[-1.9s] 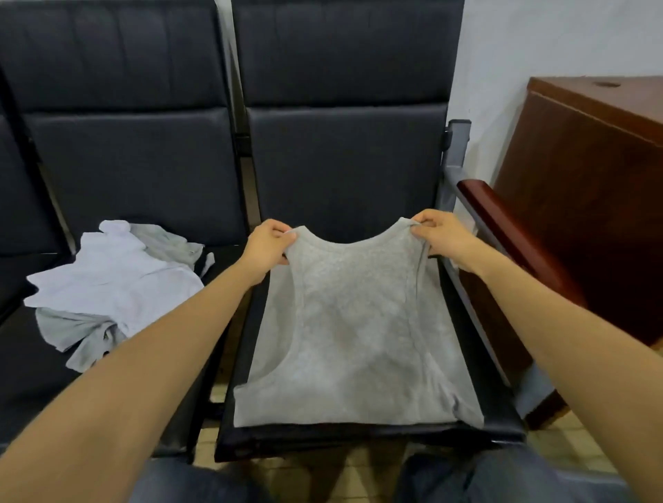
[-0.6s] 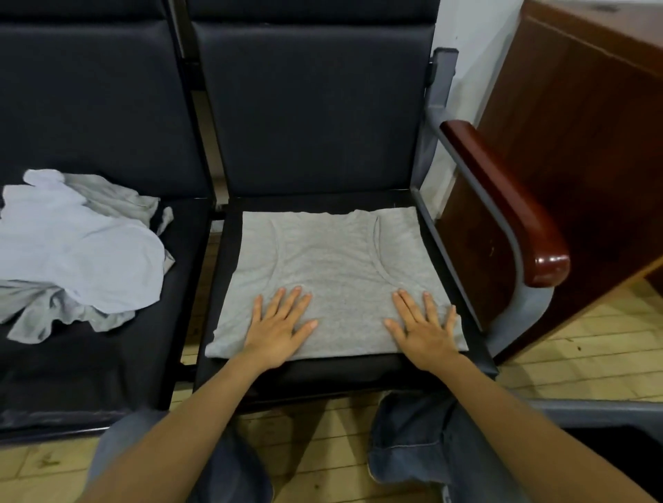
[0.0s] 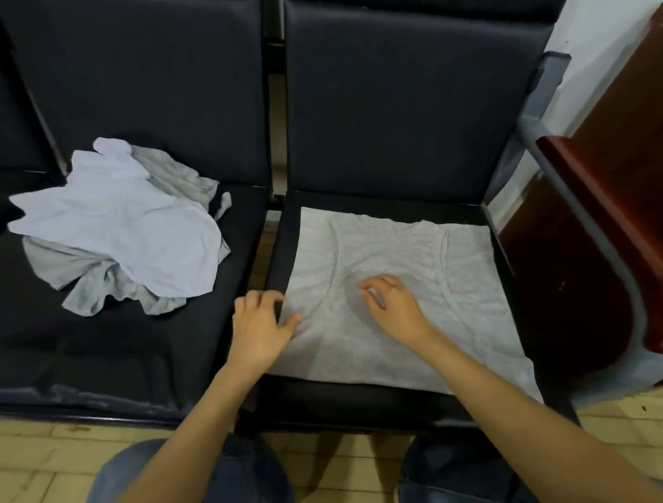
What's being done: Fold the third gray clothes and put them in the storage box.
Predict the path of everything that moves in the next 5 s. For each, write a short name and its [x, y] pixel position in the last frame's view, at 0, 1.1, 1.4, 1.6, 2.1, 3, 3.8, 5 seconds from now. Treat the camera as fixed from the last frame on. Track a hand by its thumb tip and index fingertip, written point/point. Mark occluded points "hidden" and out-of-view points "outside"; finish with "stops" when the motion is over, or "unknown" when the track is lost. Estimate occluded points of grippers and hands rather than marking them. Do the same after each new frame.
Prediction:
gray tank top: [392, 301] [386, 306] [385, 305] [384, 305] [383, 303] [414, 304] [407, 302] [391, 294]
left hand: [303, 308]/[282, 289] [307, 319]/[288, 312] [287, 326]/[271, 320] [281, 325]/[268, 325] [288, 314]/[279, 319] [391, 342]/[386, 341] [487, 358]/[484, 365] [399, 344]/[391, 328]
right hand: [365, 292]/[361, 290] [356, 218]/[342, 207] [331, 218]/[329, 211] [321, 225]/[326, 215] [324, 206]/[327, 202] [413, 259]/[409, 257] [473, 242]/[469, 232] [424, 377]/[423, 371]

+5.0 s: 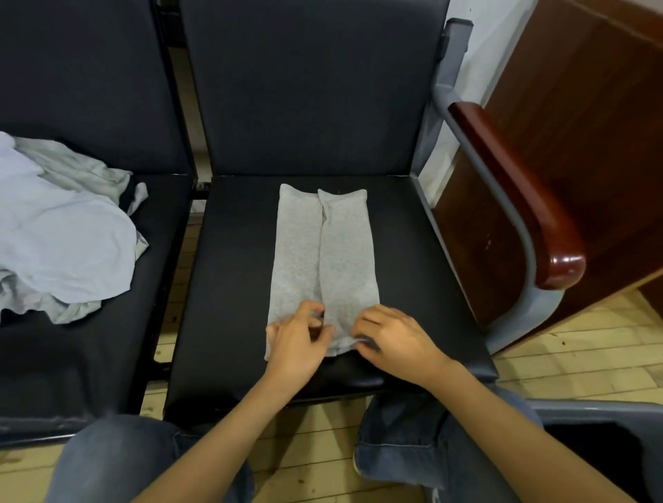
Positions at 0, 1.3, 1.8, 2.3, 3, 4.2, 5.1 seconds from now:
gray tank top: [322, 270] [342, 378] [328, 322] [327, 319] [331, 305] [322, 303] [634, 416]
left hand: [330, 317]/[323, 303] [256, 402]/[258, 400] [263, 276]/[282, 263] [285, 300]/[280, 306] [282, 294]/[272, 297] [281, 282]/[256, 272] [615, 366]/[622, 356]
right hand: [354, 346]/[356, 341] [431, 381]/[420, 371] [367, 265]/[359, 271] [363, 287]/[373, 290] [377, 290]/[389, 284] [359, 279]/[383, 260] outside

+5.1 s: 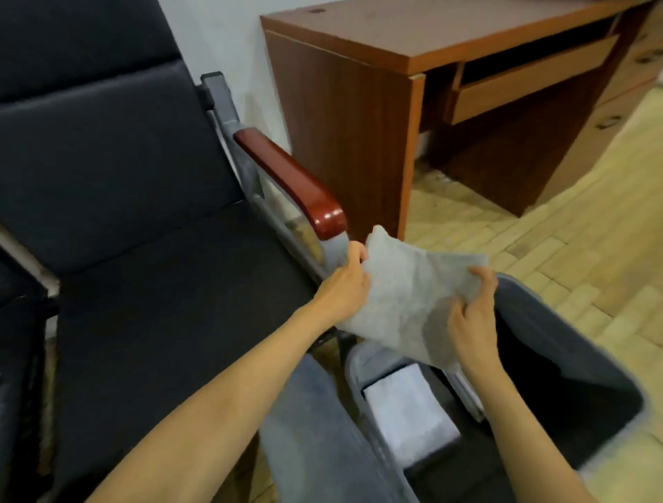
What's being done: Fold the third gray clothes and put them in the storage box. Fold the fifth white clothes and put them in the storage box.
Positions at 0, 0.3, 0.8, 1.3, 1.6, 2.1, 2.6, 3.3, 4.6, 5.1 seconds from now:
gray tank top: [412, 296] [436, 365] [417, 409] [416, 419] [416, 419] hidden hidden hidden hidden hidden
white tank top: outside outside outside outside outside outside outside outside [114, 346] [165, 348]
left hand: [368, 270]/[366, 262] [415, 327]/[416, 330] [404, 372]/[410, 360] [401, 378]/[418, 361] [373, 331]/[381, 311] [5, 386]/[7, 361] outside outside [114, 372]/[113, 363] [152, 357]/[147, 332]
right hand: [456, 289]/[467, 264] [466, 377]/[466, 361] [433, 427]/[438, 403] [452, 423]/[456, 391] [434, 346]/[433, 323] [110, 311]/[92, 278] outside outside [212, 306]/[208, 291] [224, 291]/[232, 273]

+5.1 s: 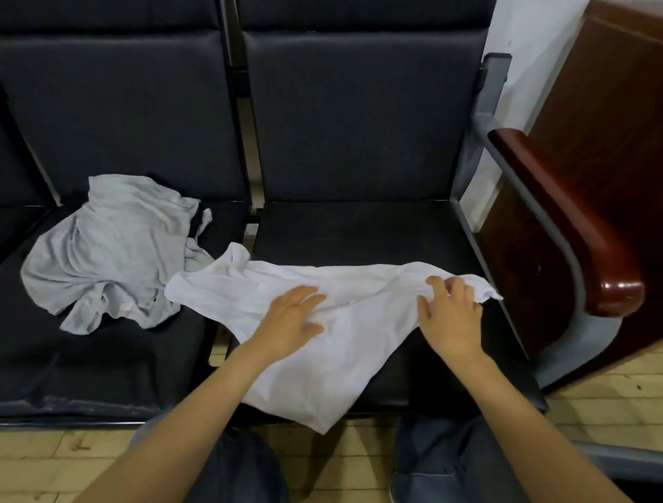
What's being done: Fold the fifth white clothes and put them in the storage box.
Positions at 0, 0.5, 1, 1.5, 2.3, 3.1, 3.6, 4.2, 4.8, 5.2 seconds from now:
white tank top: [331, 316] [372, 314] [376, 323] [364, 328] [347, 330] [348, 321] [365, 329] [371, 338] [371, 318] [370, 303]
left hand: [324, 323]/[326, 294] [366, 332]/[353, 338] [352, 273]/[329, 268] [340, 298]/[341, 280] [343, 301]/[332, 287] [320, 282]/[317, 270] [326, 289]/[326, 269] [327, 287]/[326, 275] [335, 233]/[328, 216] [344, 261]/[336, 238]
right hand: [419, 296]/[431, 280] [383, 264]/[387, 236] [439, 312]/[471, 305] [413, 280]/[433, 274] [384, 297]/[386, 280] [399, 217]/[402, 204] [397, 280]/[409, 274] [395, 279]/[404, 274] [382, 238]/[396, 220] [391, 263]/[399, 253]

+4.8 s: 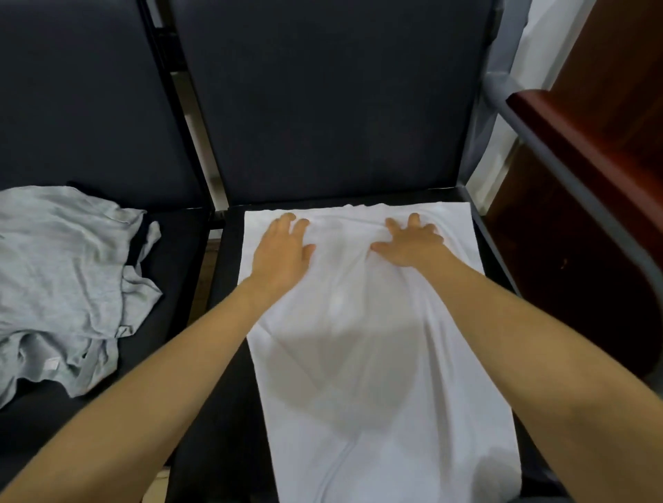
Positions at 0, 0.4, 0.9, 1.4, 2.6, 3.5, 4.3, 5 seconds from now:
white tank top: [368, 347] [366, 331] [365, 326] [354, 327] [350, 303] [362, 400] outside [358, 356]
left hand: [314, 244]/[303, 221] [328, 279]/[317, 247] [320, 326]/[309, 321] [208, 347]/[210, 328] [305, 353]/[299, 308] outside outside [293, 244]/[291, 246]
right hand: [374, 243]/[391, 216] [389, 278]/[398, 262] [389, 271]/[390, 232] [385, 313]/[386, 279] [399, 334]/[395, 294] [491, 501]/[487, 492] outside [394, 236]/[394, 238]

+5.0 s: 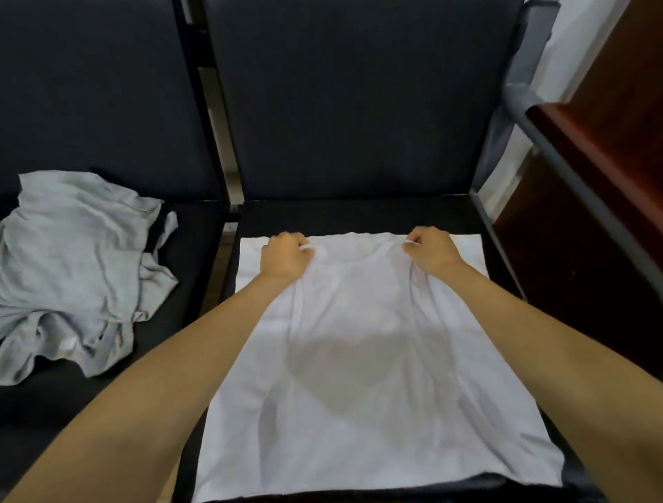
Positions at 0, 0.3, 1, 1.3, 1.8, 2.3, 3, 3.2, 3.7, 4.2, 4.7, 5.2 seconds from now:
white tank top: [365, 358] [364, 356] [366, 369] [364, 376] [369, 373] [372, 372] [368, 373] [368, 373] [363, 340] [349, 323] [376, 326] [384, 321]
left hand: [308, 245]/[305, 247] [314, 242]/[296, 227] [240, 491]/[233, 462] [211, 434]/[212, 448] [216, 445]/[206, 400] [199, 427]/[184, 380] [273, 459]/[280, 415] [234, 424]/[221, 385] [223, 394]/[191, 390] [221, 352]/[210, 360] [336, 402]/[332, 383] [410, 456]/[407, 434]
right hand: [407, 242]/[406, 244] [407, 239]/[423, 233] [512, 444]/[530, 434] [524, 415]/[526, 417] [540, 426]/[553, 401] [557, 440]/[567, 416] [448, 435]/[446, 384] [289, 370]/[289, 326] [235, 260]/[254, 234] [257, 213]/[264, 211] [334, 234]/[338, 222] [440, 251]/[439, 241]

